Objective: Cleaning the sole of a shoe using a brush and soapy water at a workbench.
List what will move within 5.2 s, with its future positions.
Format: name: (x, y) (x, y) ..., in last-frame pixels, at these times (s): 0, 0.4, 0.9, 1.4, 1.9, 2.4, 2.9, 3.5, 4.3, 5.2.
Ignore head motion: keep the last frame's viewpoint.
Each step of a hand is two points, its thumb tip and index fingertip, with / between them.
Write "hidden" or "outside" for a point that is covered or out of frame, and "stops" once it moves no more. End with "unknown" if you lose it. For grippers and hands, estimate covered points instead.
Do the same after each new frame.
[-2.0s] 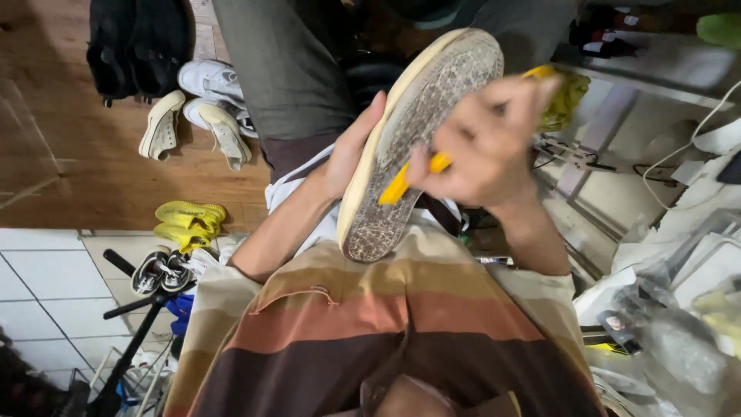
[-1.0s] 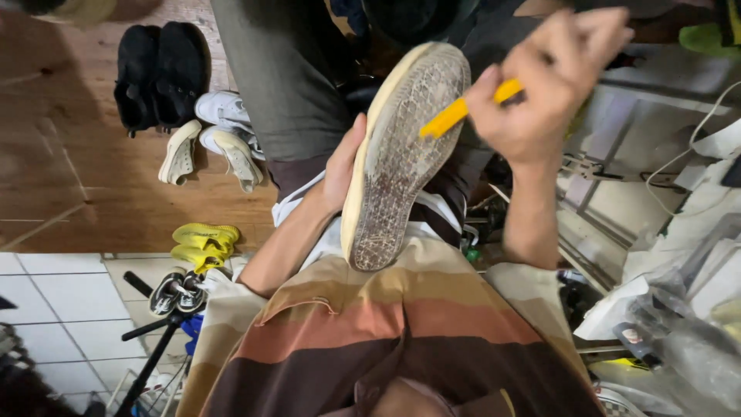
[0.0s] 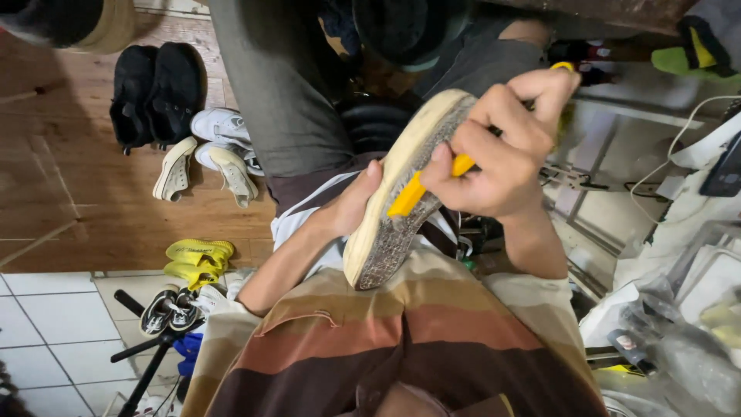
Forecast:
sneaker with cream rim and brown patterned sole: (403, 188) (417, 182) (421, 191) (418, 191) (410, 188) (402, 182) (397, 166) (368, 127) (367, 137) (370, 133)
yellow scrub brush: (452, 169) (485, 131) (531, 114) (493, 146) (504, 157) (493, 158) (496, 123) (457, 119) outside outside
left hand: (375, 164)/(430, 180) (398, 163)/(434, 141) (398, 178)/(442, 159) (393, 176)/(435, 161) (370, 159)/(419, 164) (361, 137)/(415, 140) (355, 122)/(420, 129) (335, 67)/(401, 78) (331, 70)/(408, 86) (332, 69)/(416, 80)
right hand: (445, 137)/(475, 157) (511, 90)/(543, 115) (570, 76)/(581, 100) (511, 107)/(528, 133) (528, 129)/(545, 149) (512, 132)/(530, 149) (517, 89)/(531, 111) (478, 131)/(470, 110) outside outside

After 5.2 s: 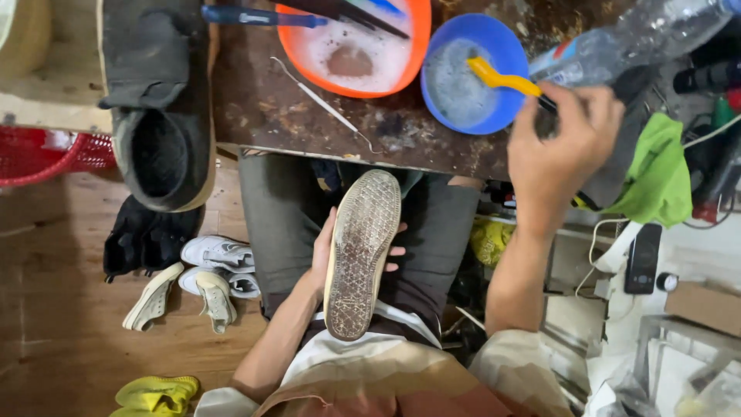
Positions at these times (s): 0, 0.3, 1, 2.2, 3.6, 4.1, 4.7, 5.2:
sneaker with cream rim and brown patterned sole: (361, 253) (362, 252) (366, 252) (376, 274) (383, 263) stops
yellow scrub brush: (512, 81) (493, 105) (561, 90) (421, 237) (420, 264) (444, 243) (424, 244) (422, 240)
left hand: (332, 208)/(393, 214) (334, 209)/(394, 213) (340, 212)/(399, 222) (355, 241)/(402, 261) (359, 233)/(399, 246) stops
right hand: (533, 88)/(540, 85) (516, 108)/(519, 98) (577, 118)/(591, 105) (416, 236)/(430, 235) (424, 246)/(442, 251) (443, 234)/(458, 245) (419, 229)/(438, 234) (424, 229)/(441, 229)

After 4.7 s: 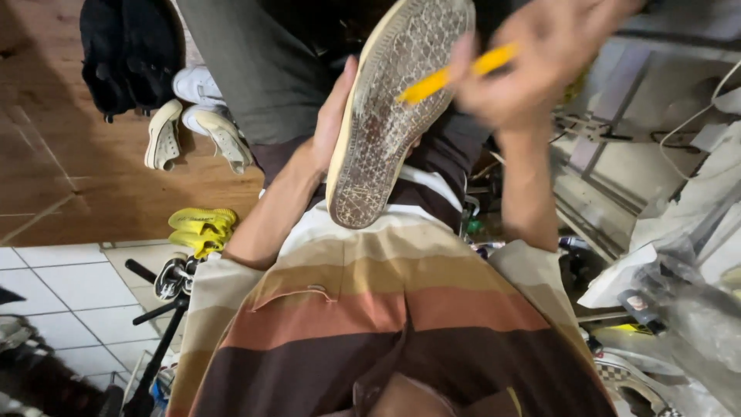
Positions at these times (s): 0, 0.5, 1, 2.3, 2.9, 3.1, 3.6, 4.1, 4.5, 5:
sneaker with cream rim and brown patterned sole: (394, 107) (395, 108) (394, 111) (392, 107) (380, 111) (375, 110) (372, 106) (372, 107) (374, 109) (374, 102)
yellow scrub brush: (459, 73) (454, 66) (439, 108) (573, 54) outside hidden hidden hidden outside hidden
left hand: (353, 61)/(422, 81) (359, 60)/(419, 79) (359, 64)/(420, 93) (345, 57)/(426, 96) (342, 35)/(432, 91) (338, 32)/(429, 88) (335, 26)/(427, 80) (333, 25)/(425, 68) (338, 33)/(429, 78) (331, 28)/(428, 75)
right hand: (452, 47)/(483, 55) (460, 45)/(490, 44) (470, 66)/(487, 65) (619, 14)/(626, 57) outside unknown

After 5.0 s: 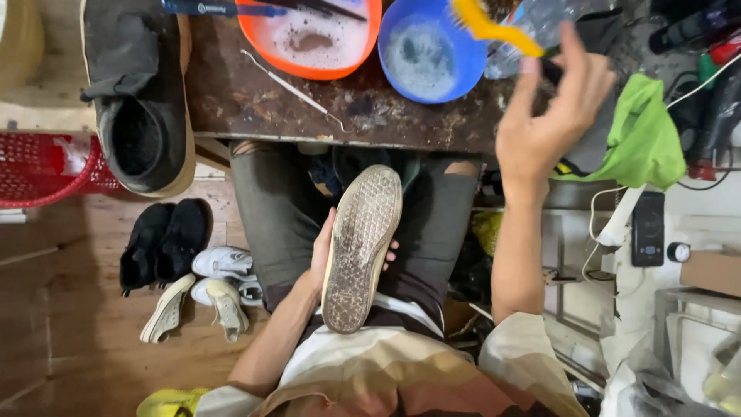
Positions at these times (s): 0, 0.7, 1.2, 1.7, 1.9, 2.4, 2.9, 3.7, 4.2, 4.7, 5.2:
yellow scrub brush: (509, 36) (387, 251) (414, 240) (385, 276) (419, 240) (412, 250) (412, 250) (420, 226) (387, 270) (394, 258) (406, 233)
left hand: (332, 207)/(393, 229) (333, 211)/(377, 220) (345, 219)/(381, 231) (343, 221)/(380, 232) (345, 219)/(382, 224) (345, 222)/(385, 231) (343, 225)/(385, 237) (340, 219)/(386, 238) (341, 223)/(383, 231) stops
right hand: (531, 59)/(549, 30) (375, 251)/(419, 242) (413, 228)/(436, 232) (389, 256)/(405, 255) (417, 231)/(436, 234) (420, 228)/(440, 231) (422, 226)/(443, 230) (417, 222)/(429, 224) (383, 249)/(401, 252) (389, 243)/(399, 240) (403, 225)/(422, 227)

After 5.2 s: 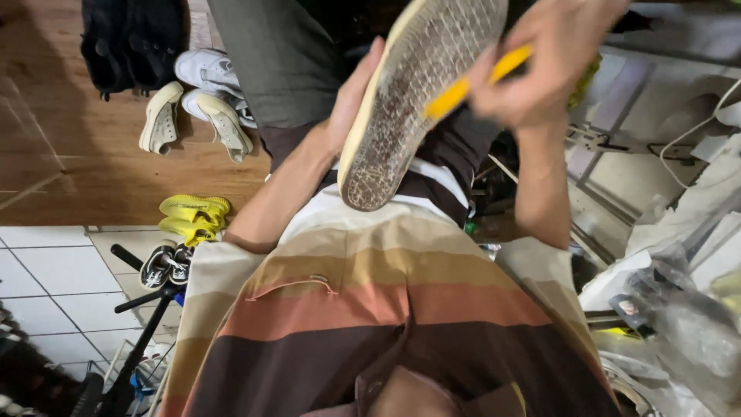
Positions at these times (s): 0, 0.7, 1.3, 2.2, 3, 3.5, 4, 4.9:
sneaker with cream rim and brown patterned sole: (413, 90) (406, 86) (416, 84) (405, 87) (394, 82) (386, 79) stops
yellow scrub brush: (480, 76) (472, 95) (478, 108) (572, 60) outside hidden hidden hidden
left hand: (381, 42)/(437, 66) (365, 37)/(430, 65) (380, 37)/(436, 59) (360, 37)/(442, 88) (359, 8)/(442, 66) outside/(441, 59) outside/(442, 56) (353, 7)/(439, 60)
right hand: (479, 60)/(509, 70) (484, 67)/(500, 78) (502, 82)/(515, 92) (612, 30)/(612, 50) outside unknown

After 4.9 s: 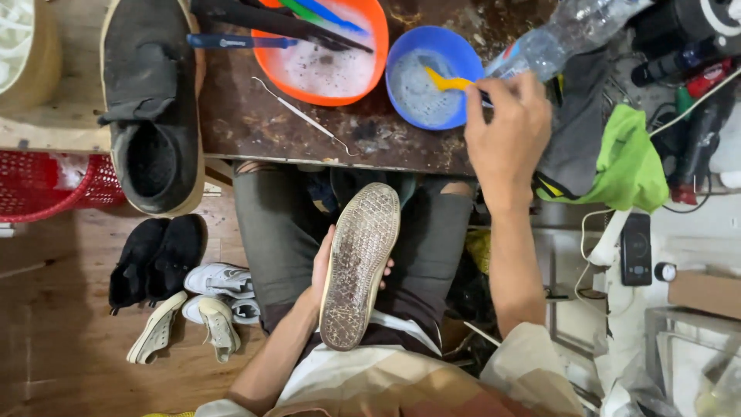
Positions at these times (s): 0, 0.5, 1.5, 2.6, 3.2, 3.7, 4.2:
sneaker with cream rim and brown patterned sole: (359, 264) (360, 262) (371, 258) (373, 267) stops
yellow scrub brush: (457, 85) (494, 75) (409, 257) (394, 281) (392, 275) (378, 292) (404, 239)
left hand: (334, 226)/(389, 248) (337, 229)/(389, 244) (341, 237)/(386, 250) (350, 244)/(381, 258) (353, 245)/(387, 260) (353, 247)/(385, 265) (353, 243)/(394, 268)
right hand: (470, 88)/(478, 85) (506, 92)/(520, 89) (407, 239)/(435, 241) (403, 253)/(414, 259) (382, 270)/(393, 272) (387, 263)/(405, 254) (404, 235)/(439, 212)

